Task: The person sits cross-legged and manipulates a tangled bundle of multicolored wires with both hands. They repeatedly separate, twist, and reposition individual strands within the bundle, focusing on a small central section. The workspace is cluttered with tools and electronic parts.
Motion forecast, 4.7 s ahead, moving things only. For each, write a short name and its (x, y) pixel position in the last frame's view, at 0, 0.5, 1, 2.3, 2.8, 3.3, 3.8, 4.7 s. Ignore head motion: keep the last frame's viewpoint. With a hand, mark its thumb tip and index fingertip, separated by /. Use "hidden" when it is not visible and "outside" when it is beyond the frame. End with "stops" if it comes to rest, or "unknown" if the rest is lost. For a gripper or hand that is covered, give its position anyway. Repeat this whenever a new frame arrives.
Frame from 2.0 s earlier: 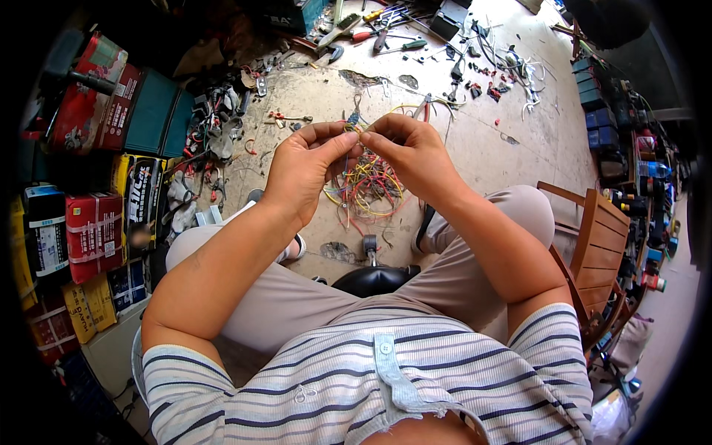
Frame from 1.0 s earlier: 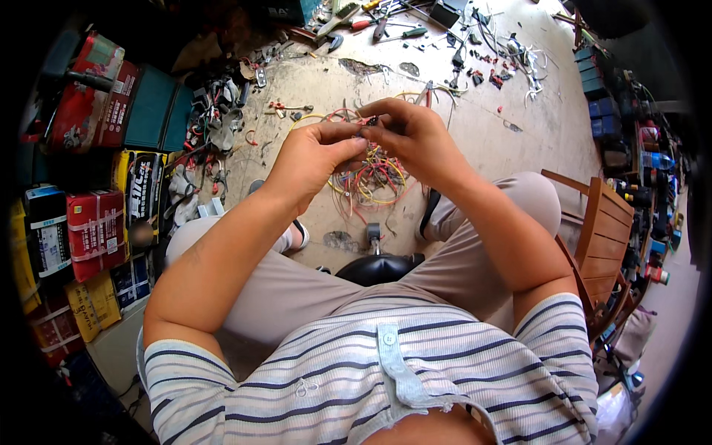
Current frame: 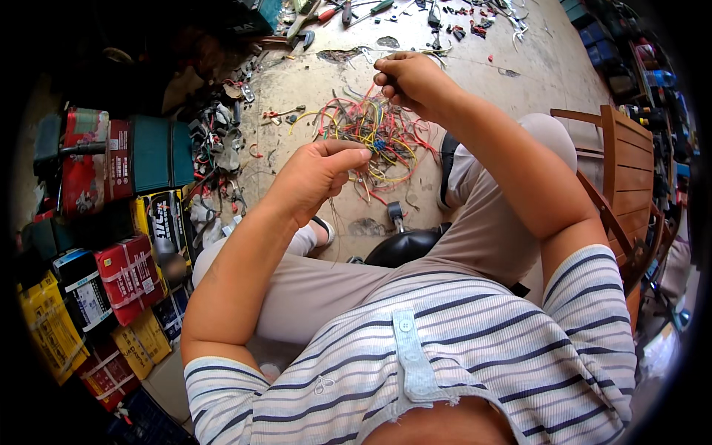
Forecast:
small bundle of multicolored wires with blue connector: (377, 145) (373, 143) (340, 117) (329, 102) (326, 105) (324, 104) (328, 108) (335, 109)
left hand: (366, 154)/(368, 157) (365, 154)/(366, 158) (339, 127)/(340, 124) (326, 111)/(324, 107) (319, 114)/(320, 108) (324, 111)/(316, 110) (328, 116)/(319, 115) (334, 120)/(325, 118)
right hand: (377, 63)/(376, 70) (369, 54)/(369, 58) (365, 57)/(358, 58) (347, 91)/(347, 98) (336, 120)/(341, 126) (342, 114)/(343, 116) (344, 114)/(350, 116) (349, 115)/(353, 123)

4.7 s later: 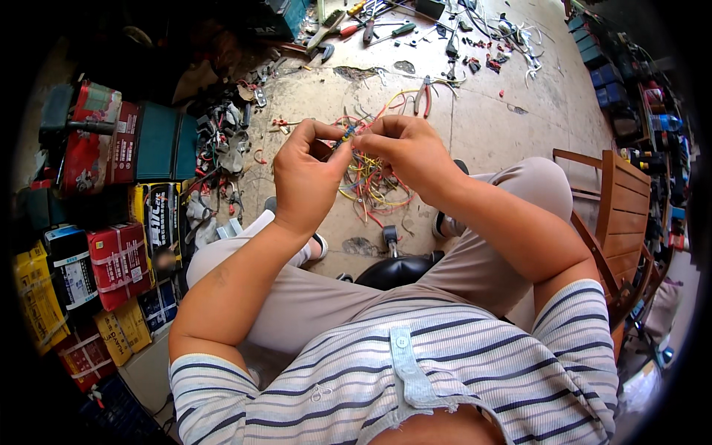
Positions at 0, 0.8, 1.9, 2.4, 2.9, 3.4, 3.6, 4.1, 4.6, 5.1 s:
small bundle of multicolored wires with blue connector: (349, 132) (350, 130) (352, 132) (351, 132) (350, 131) (351, 132) (354, 131) (359, 128) (361, 124) (368, 141)
left hand: (348, 143)/(339, 140) (351, 138)/(340, 135) (352, 142)/(340, 139) (351, 140)/(341, 138) (351, 141)/(340, 137) (351, 142)/(341, 139) (349, 144)/(343, 140) (350, 141)/(346, 134) (356, 143)/(349, 137) (361, 148)/(362, 145)
right hand: (362, 141)/(365, 148) (364, 135)/(363, 144) (365, 138)/(364, 146) (366, 133)/(365, 145) (365, 138)/(366, 146) (362, 137)/(364, 146) (363, 139)/(365, 150) (367, 137)/(370, 143) (364, 133)/(370, 133) (380, 125)/(372, 120)

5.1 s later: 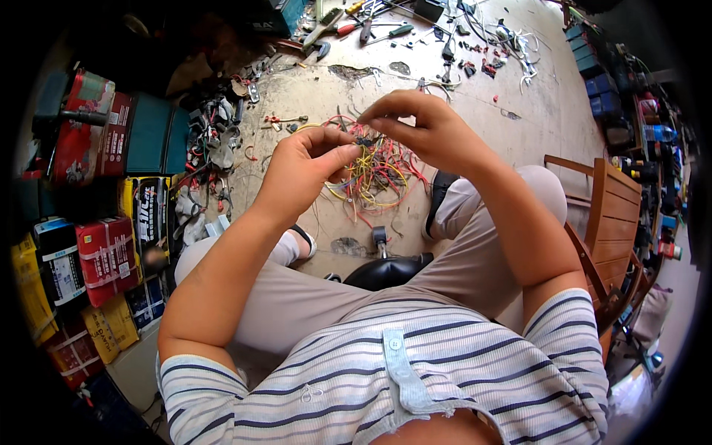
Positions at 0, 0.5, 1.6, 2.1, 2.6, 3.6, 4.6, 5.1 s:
small bundle of multicolored wires with blue connector: (363, 142) (366, 155) (372, 161) (378, 175) (358, 142) (369, 152) (374, 171) (364, 140)
left hand: (356, 149)/(356, 145) (349, 152)/(358, 153) (354, 164)/(360, 167) (363, 181)/(367, 181) (340, 151)/(346, 147) (355, 155)/(364, 144) (361, 172)/(371, 165) (350, 150)/(361, 130)
right hand: (376, 127)/(368, 121) (389, 129)/(371, 142) (398, 117)/(402, 119) (397, 121)/(405, 122) (378, 121)/(374, 120) (366, 136)/(366, 146) (371, 152)/(376, 147) (380, 102)/(378, 121)

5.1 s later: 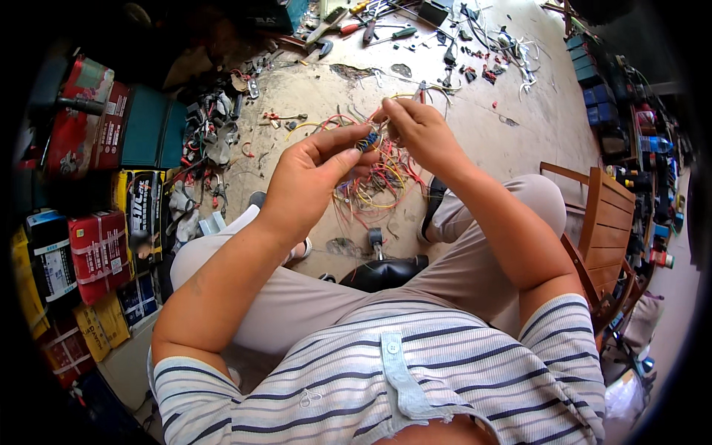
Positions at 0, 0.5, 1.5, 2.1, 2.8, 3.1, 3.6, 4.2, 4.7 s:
small bundle of multicolored wires with blue connector: (369, 140) (357, 137) (370, 146) (364, 141) (362, 141) (360, 143) (361, 151) (355, 147) (352, 148)
left hand: (357, 151)/(368, 131) (348, 145)/(352, 138) (354, 153)/(355, 145) (352, 149)/(358, 146) (353, 153)/(357, 146) (352, 155)/(356, 146) (356, 161)/(358, 143) (352, 156)/(354, 144) (340, 147)/(352, 147)
right hand: (387, 103)/(382, 122) (369, 131)/(368, 130) (373, 131)/(361, 136) (369, 132)/(365, 135) (375, 138)/(374, 135) (372, 135)/(371, 133) (371, 138)/(371, 140) (364, 139)/(363, 142) (359, 136)/(356, 136)

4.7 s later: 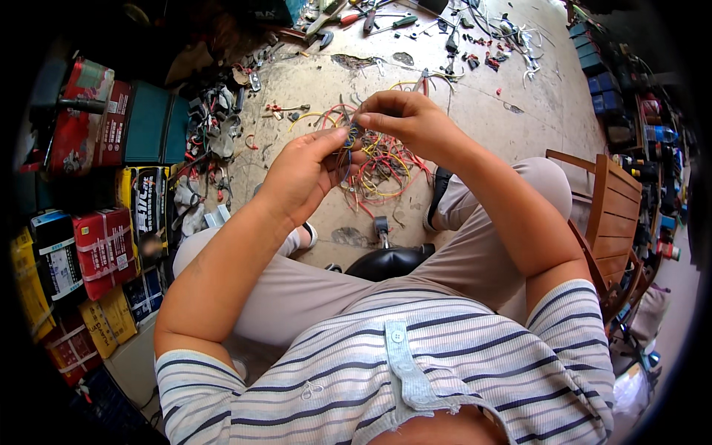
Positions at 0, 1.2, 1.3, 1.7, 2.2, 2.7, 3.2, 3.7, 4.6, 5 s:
small bundle of multicolored wires with blue connector: (354, 133) (356, 129) (355, 128) (360, 133) (372, 145) (366, 143) (344, 129) (343, 122) (338, 128) (346, 128)
left hand: (342, 133)/(355, 133) (345, 139)/(351, 132) (345, 140)/(348, 129) (349, 145)/(350, 138) (363, 154)/(363, 150) (355, 150)/(359, 147) (334, 132)/(336, 135) (338, 127)/(340, 123) (336, 132)/(337, 128) (347, 135)/(347, 123)
right hand: (361, 121)/(358, 121) (367, 119)/(360, 116) (368, 118)/(363, 116) (366, 125)/(369, 143) (368, 123)/(368, 129) (369, 134)/(367, 128) (381, 176)/(374, 167) (385, 184)/(358, 178) (394, 162)/(387, 160) (388, 113)/(380, 113)

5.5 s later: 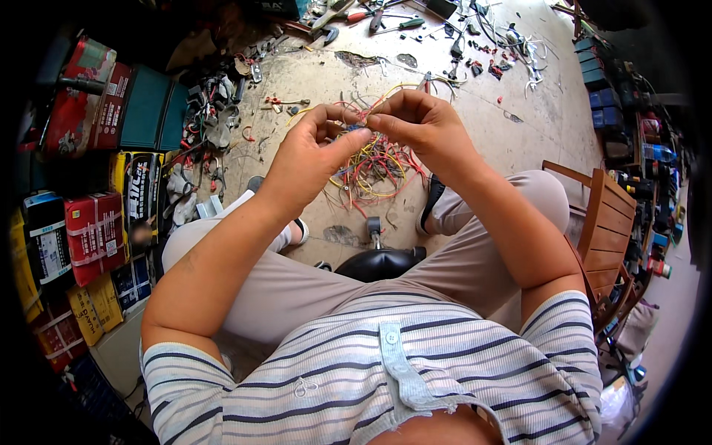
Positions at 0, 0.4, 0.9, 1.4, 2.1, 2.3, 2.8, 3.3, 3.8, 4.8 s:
right hand: (376, 120)/(375, 119) (374, 130)/(374, 128) (378, 122)/(375, 123) (381, 112)/(383, 112) (376, 127)/(378, 118) (375, 127)/(377, 119) (380, 131)/(382, 123) (379, 136)/(381, 128) (375, 141)/(378, 131) (381, 123)/(372, 119)

